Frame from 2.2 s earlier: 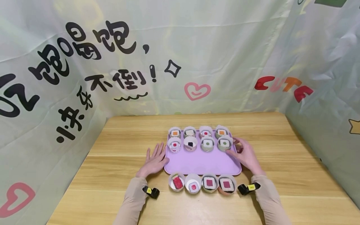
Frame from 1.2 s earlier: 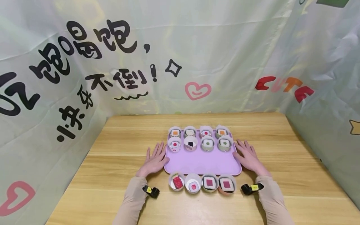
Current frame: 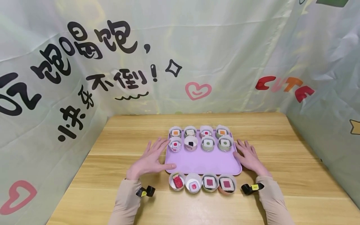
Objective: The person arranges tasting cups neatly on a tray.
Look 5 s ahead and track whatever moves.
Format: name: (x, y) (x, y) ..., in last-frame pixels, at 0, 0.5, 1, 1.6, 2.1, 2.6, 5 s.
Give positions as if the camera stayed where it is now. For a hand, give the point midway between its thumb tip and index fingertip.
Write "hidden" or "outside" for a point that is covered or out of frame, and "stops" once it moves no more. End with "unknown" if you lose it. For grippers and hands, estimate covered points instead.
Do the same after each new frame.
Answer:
tasting cup with red-topped sushi: (177, 182) (177, 182) (177, 182) (178, 182) (178, 181) (178, 181) (171, 162)
left hand: (175, 153) (182, 169) (185, 180) (184, 186) (182, 187) (182, 188) (176, 166)

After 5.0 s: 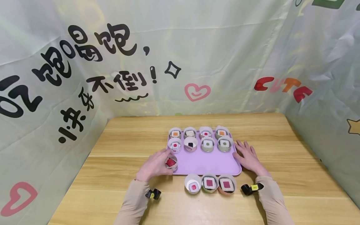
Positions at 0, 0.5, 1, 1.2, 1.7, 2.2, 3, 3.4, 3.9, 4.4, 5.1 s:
tasting cup with red-topped sushi: (171, 163) (173, 160) (173, 159) (173, 158) (173, 158) stops
left hand: (176, 166) (177, 162) (178, 161) (178, 160) (177, 159) (175, 158) stops

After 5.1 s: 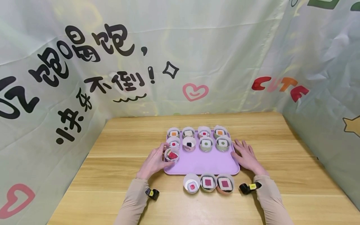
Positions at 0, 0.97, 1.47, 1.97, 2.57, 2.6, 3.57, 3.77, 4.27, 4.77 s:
tasting cup with white, pink-centered sushi roll: (192, 184) (192, 184) (192, 184) (192, 184) (192, 184) (192, 184) (192, 184) (192, 183) (191, 181) (191, 173)
left hand: (174, 156) (175, 155) (182, 162) (194, 178) (198, 188) (198, 188) (197, 187) (197, 187) (195, 186) (195, 177)

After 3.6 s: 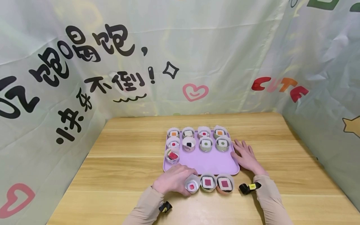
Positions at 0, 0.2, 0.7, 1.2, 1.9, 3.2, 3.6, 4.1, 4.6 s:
tasting cup with white, pink-centered sushi roll: (192, 184) (192, 183) (191, 180) (191, 173) (190, 162) (191, 158) stops
left hand: (197, 187) (197, 187) (195, 186) (195, 177) (197, 163) (196, 159) stops

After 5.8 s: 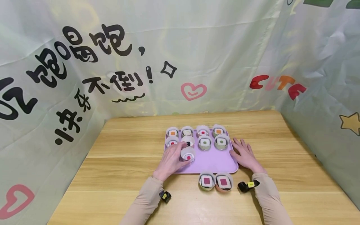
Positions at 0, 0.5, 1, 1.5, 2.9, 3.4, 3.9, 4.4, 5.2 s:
left hand: (191, 154) (191, 153) (193, 155) (203, 162) (214, 183) (213, 182) stops

